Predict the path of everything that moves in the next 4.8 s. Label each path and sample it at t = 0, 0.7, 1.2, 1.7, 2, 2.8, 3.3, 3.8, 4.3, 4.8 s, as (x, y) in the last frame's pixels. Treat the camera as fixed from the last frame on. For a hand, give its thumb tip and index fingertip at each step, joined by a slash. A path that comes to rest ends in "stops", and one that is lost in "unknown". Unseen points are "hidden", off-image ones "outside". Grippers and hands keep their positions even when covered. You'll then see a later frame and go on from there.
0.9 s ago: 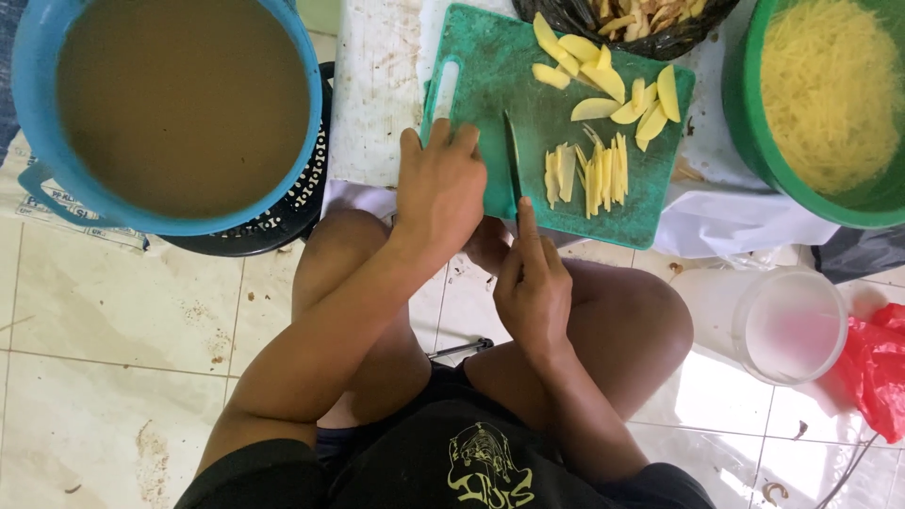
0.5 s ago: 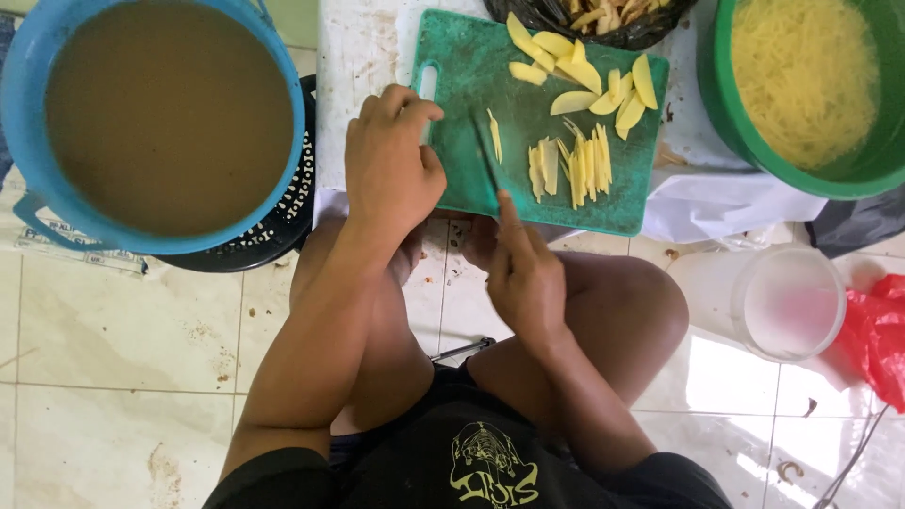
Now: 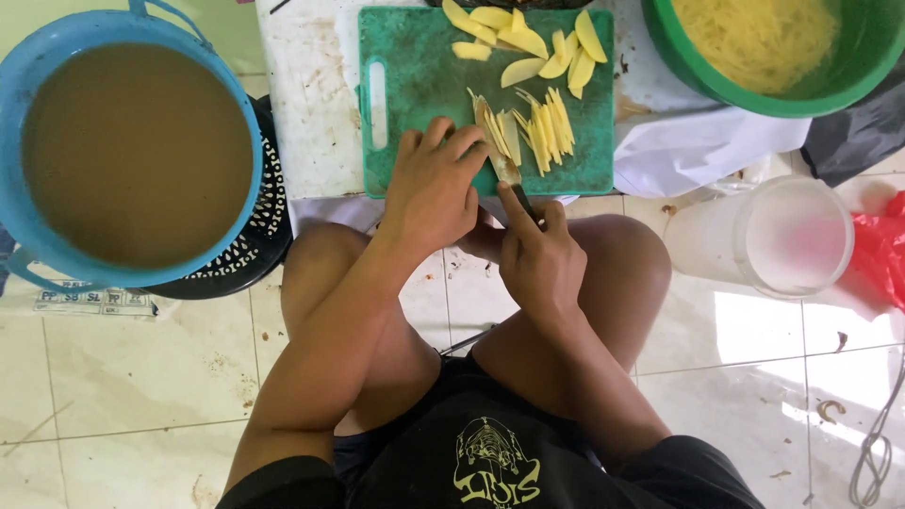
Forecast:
black-handled kitchen knife: (503, 164) (523, 169) (651, 80) (614, 96) (611, 92) (561, 101) (557, 108) (496, 145) (467, 149) (461, 142)
yellow potato slice: hidden hidden hidden hidden hidden (514, 45) (441, 81) (434, 127) (436, 104) (437, 116)
small bunch of thin potato strips: (502, 134) (539, 135) (528, 155) stops
left hand: (466, 187)/(486, 153) (482, 138)/(525, 126) (472, 16)/outside (489, 5)/outside (490, 12)/(488, 10) (493, 29)/(499, 23) (416, 50)/(415, 52) (416, 125)/(422, 119) (420, 110)/(419, 113) (417, 111)/(415, 95)
right hand: (519, 221)/(500, 185) (526, 224)/(516, 186) (643, 153)/(671, 93) (613, 166)/(630, 111) (612, 162)/(628, 109) (573, 160)/(576, 110) (565, 171)/(575, 122) (509, 205)/(515, 156) (481, 212)/(487, 161) (478, 211)/(480, 160)

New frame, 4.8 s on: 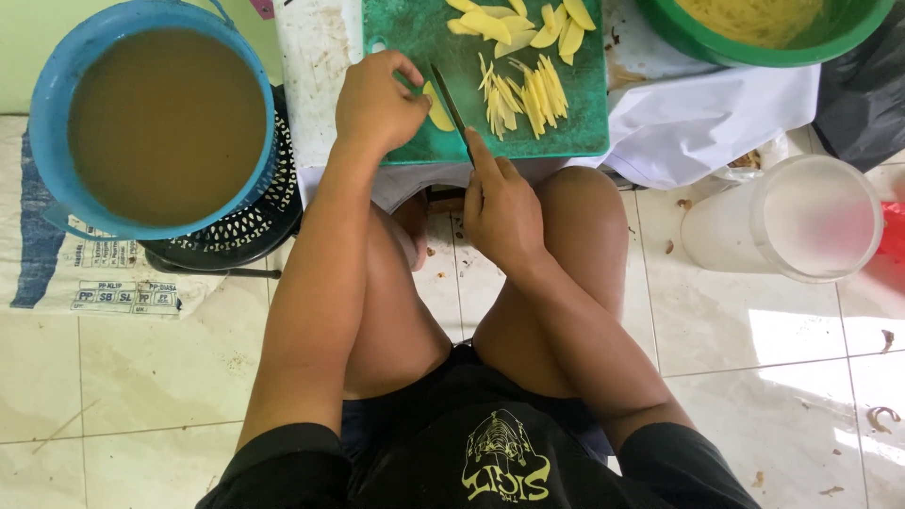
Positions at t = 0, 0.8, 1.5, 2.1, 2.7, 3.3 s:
left hand: (418, 104)/(415, 90) (417, 112)/(420, 114) stops
right hand: (478, 181)/(474, 130) (474, 192)/(460, 138) (488, 184)/(479, 134) (471, 193)/(459, 139) (487, 180)/(482, 129) (468, 191)/(456, 139)

